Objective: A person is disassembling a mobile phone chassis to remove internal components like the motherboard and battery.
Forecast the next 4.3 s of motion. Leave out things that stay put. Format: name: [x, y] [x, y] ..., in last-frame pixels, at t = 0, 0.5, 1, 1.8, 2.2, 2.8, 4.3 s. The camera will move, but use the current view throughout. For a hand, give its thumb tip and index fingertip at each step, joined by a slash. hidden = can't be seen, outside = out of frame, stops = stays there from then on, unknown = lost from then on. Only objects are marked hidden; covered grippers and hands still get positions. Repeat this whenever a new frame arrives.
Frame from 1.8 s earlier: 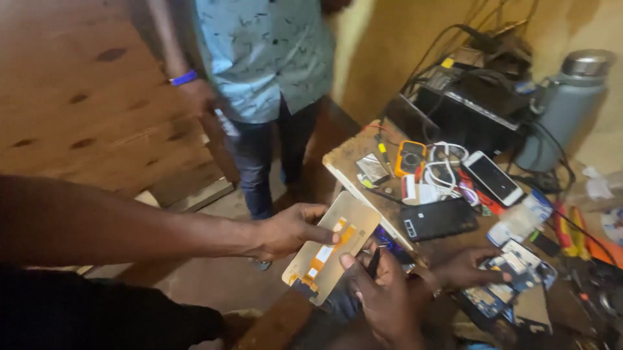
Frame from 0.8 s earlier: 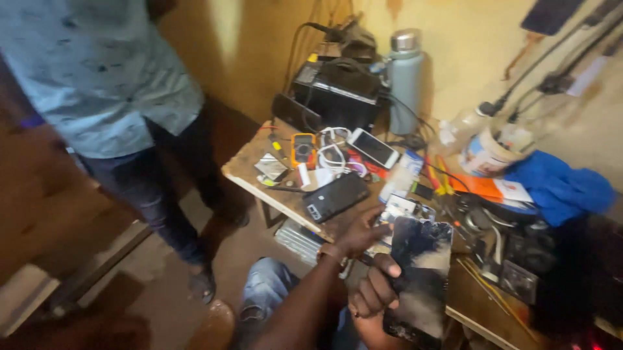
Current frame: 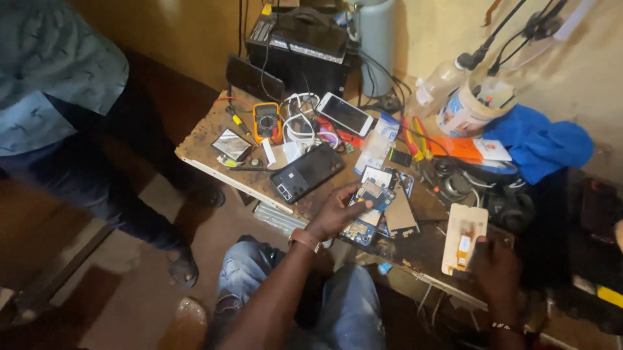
open phone chassis: [368, 207] [370, 205] [368, 205] [367, 205] [368, 205] [366, 207] [342, 200]
blue motherboard: [375, 194] [377, 192] [376, 193] [376, 193] [376, 193] [376, 190] [356, 179]
black tweezers: hidden [430, 236] [403, 218] [398, 217] [398, 216] [398, 215] hidden
left hand: [371, 202]/[367, 182] [364, 200]/[366, 193] [370, 201]/[373, 196] [369, 200]/[374, 198] [371, 199]/[375, 197] [367, 198]/[371, 198] [342, 183]/[358, 185]
right hand: [483, 240]/[483, 240] [430, 233]/[428, 225] [405, 219]/[404, 214] [400, 219]/[399, 216] [401, 218]/[399, 215] [403, 218]/[400, 215] [405, 202]/[406, 204]

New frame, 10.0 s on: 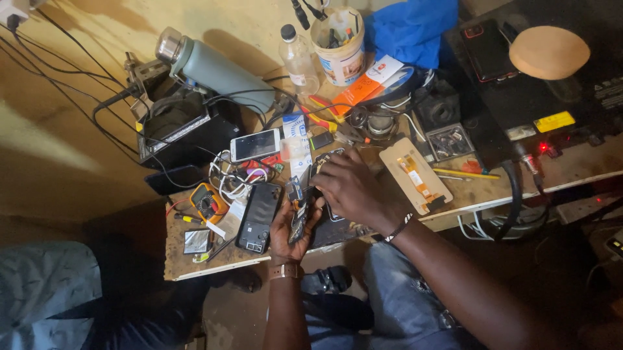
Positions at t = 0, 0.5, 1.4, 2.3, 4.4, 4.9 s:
blue motherboard: [296, 190] [297, 189] [297, 189] [297, 189] hidden [302, 203]

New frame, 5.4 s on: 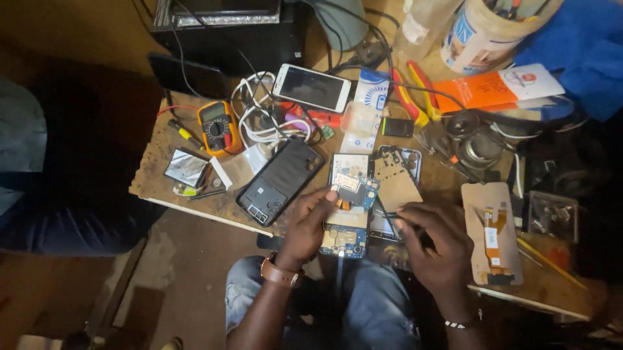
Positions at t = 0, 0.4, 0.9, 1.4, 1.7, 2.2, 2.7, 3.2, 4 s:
open phone chassis: [347, 206] [347, 204] [347, 205] [346, 206] [347, 207] [346, 203] [344, 211] [329, 194] [298, 192]
blue motherboard: [354, 189] [355, 188] [355, 188] [353, 189] [354, 189] [352, 184] [348, 187] [334, 169] [309, 160]
black tweezers: [388, 220] [390, 216] [388, 215] [387, 215] [388, 216] [391, 215] [418, 234] hidden hidden
left hand: [335, 192]/[347, 209] [335, 191]/[341, 210] [334, 191]/[345, 208] [333, 191]/[346, 205] [334, 190]/[342, 208] [330, 185]/[335, 181] [336, 190]/[341, 197] [315, 182]/[323, 183] [296, 169]/[310, 167]
right hand: [399, 219]/[399, 213] [395, 214]/[396, 208] [393, 214]/[393, 207] [391, 215]/[391, 206] [391, 214]/[391, 207] [394, 211]/[394, 204] [402, 214]/[403, 217] [394, 208]/[398, 215] [362, 193]/[365, 189]

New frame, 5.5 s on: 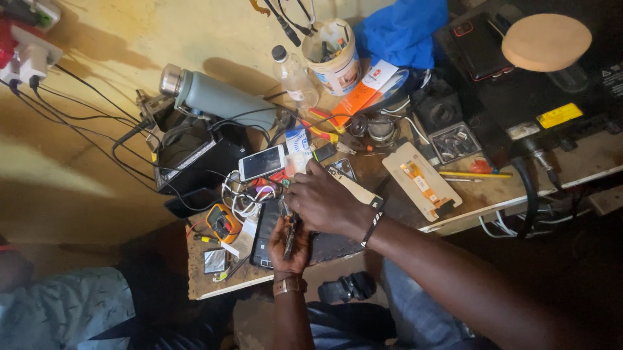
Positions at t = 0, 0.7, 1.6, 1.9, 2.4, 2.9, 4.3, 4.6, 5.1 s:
open phone chassis: [290, 234] [305, 220] [293, 220] [286, 223] [298, 217] [305, 213] [296, 218] [303, 214] [305, 215]
blue motherboard: [285, 209] [299, 206] [307, 241] [302, 236] [312, 239] [323, 237] [314, 243] [322, 239] [322, 234]
small blue screwdriver: hidden hidden [324, 224] [323, 229] [302, 230] hidden hidden hidden [317, 224]
left hand: [280, 219]/[288, 212] [293, 219]/[299, 213] [298, 228]/[292, 206] [286, 239]/[288, 205] [302, 234]/[297, 205] [315, 232]/[308, 205] [310, 238]/[298, 200] [316, 235]/[305, 204] [316, 235]/[306, 203]
right hand: [298, 210]/[299, 207] [414, 159]/[402, 149] [314, 220]/[302, 218] [331, 227]/[312, 228] [300, 225]/[296, 226] [310, 221]/[308, 222] [315, 224]/[315, 224] [317, 227]/[313, 224] [319, 220]/[317, 216]

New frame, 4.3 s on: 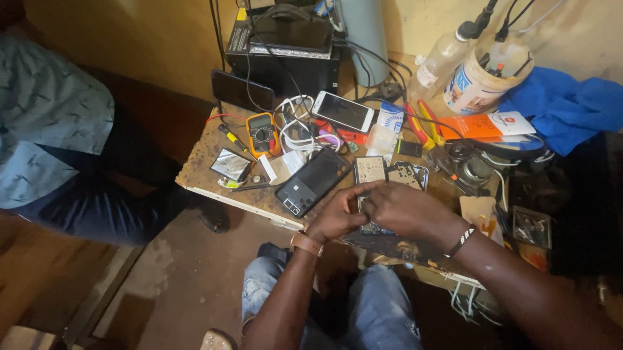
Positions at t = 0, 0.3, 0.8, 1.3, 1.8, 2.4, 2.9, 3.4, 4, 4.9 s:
blue motherboard: [374, 227] [375, 226] [379, 222] [377, 226] [379, 218] [377, 228] [378, 226] [385, 221] [428, 188] [404, 180]
left hand: [373, 219]/[387, 178] [371, 219]/[381, 184] [372, 219]/[384, 185] [371, 218]/[386, 182] [371, 217]/[383, 184] [376, 219]/[389, 179] [370, 218]/[383, 184] [366, 212]/[381, 180] [357, 205]/[365, 172] [352, 204]/[361, 174]
right hand: [377, 209]/[374, 208] [378, 213]/[372, 207] [383, 208]/[381, 202] [379, 213]/[379, 208] [397, 204]/[392, 199] [386, 213]/[381, 213] [387, 212]/[382, 211] [395, 238]/[382, 213] [414, 206]/[432, 182] [385, 198]/[425, 168]

